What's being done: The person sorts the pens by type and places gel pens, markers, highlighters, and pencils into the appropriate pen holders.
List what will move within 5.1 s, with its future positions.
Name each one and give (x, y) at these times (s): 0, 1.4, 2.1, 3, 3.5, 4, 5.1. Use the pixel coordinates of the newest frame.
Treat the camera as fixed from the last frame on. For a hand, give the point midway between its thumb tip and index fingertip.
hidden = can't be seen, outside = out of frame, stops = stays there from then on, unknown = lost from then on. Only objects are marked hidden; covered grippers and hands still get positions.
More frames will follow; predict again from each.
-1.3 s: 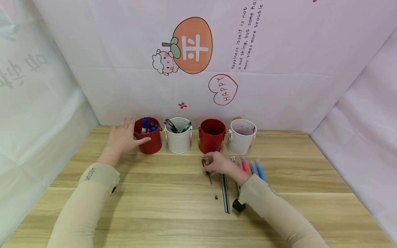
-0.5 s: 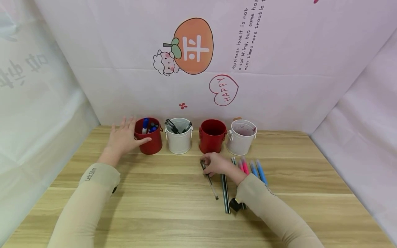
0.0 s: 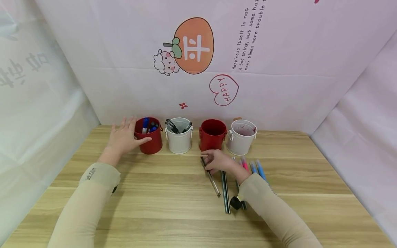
black gel pen: (210, 176) (205, 138) (199, 116) (184, 127) hidden hidden hidden
right hand: (207, 162) (211, 121) (210, 109) (200, 124) (207, 127) (213, 137) (227, 157)

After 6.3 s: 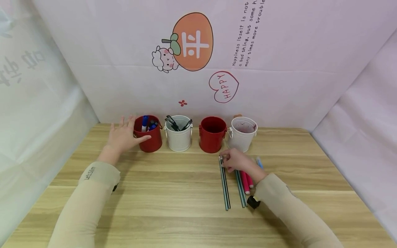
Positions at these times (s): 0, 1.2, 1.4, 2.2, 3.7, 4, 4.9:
black pencil: (226, 182) (229, 179) (230, 177) (233, 170) (242, 118) (237, 119) (210, 119)
right hand: (225, 161) (225, 158) (226, 155) (232, 147) (266, 109) (256, 108) (236, 113)

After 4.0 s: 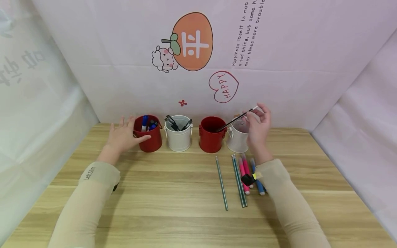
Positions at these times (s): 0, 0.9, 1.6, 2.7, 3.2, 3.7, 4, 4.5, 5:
black pencil: (237, 118) (209, 119) stops
right hand: (256, 108) (236, 113) (232, 118) (227, 145) (226, 151) (225, 157) (222, 160) (220, 163) (220, 163)

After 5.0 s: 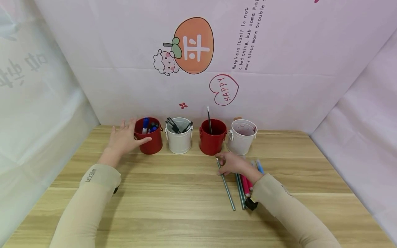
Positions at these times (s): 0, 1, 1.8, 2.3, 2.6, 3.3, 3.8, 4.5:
green striped pencil: (226, 184) (230, 181) (231, 177) (234, 165) (231, 146) (242, 117) (234, 119) (219, 124)
right hand: (220, 166) (223, 163) (228, 153) (233, 139) (237, 124) (263, 104) (251, 107) (232, 113)

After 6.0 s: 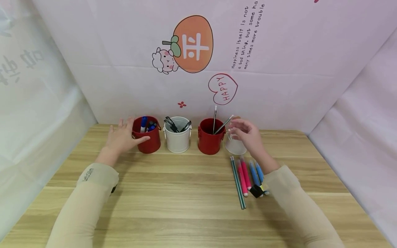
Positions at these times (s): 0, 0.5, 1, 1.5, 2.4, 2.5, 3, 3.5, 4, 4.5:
right hand: (236, 126) (236, 140) (235, 150) (234, 153) (232, 157) (231, 157) (225, 159) (224, 166) stops

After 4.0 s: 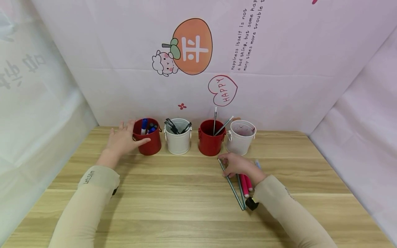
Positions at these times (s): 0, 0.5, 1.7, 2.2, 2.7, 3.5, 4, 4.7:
green striped pencil: (231, 184) (232, 183) (237, 167) (233, 143) (231, 120) (226, 119) (215, 122) (202, 123)
right hand: (224, 167) (225, 166) (234, 145) (238, 121) (249, 106) (237, 106) (222, 112) (222, 123)

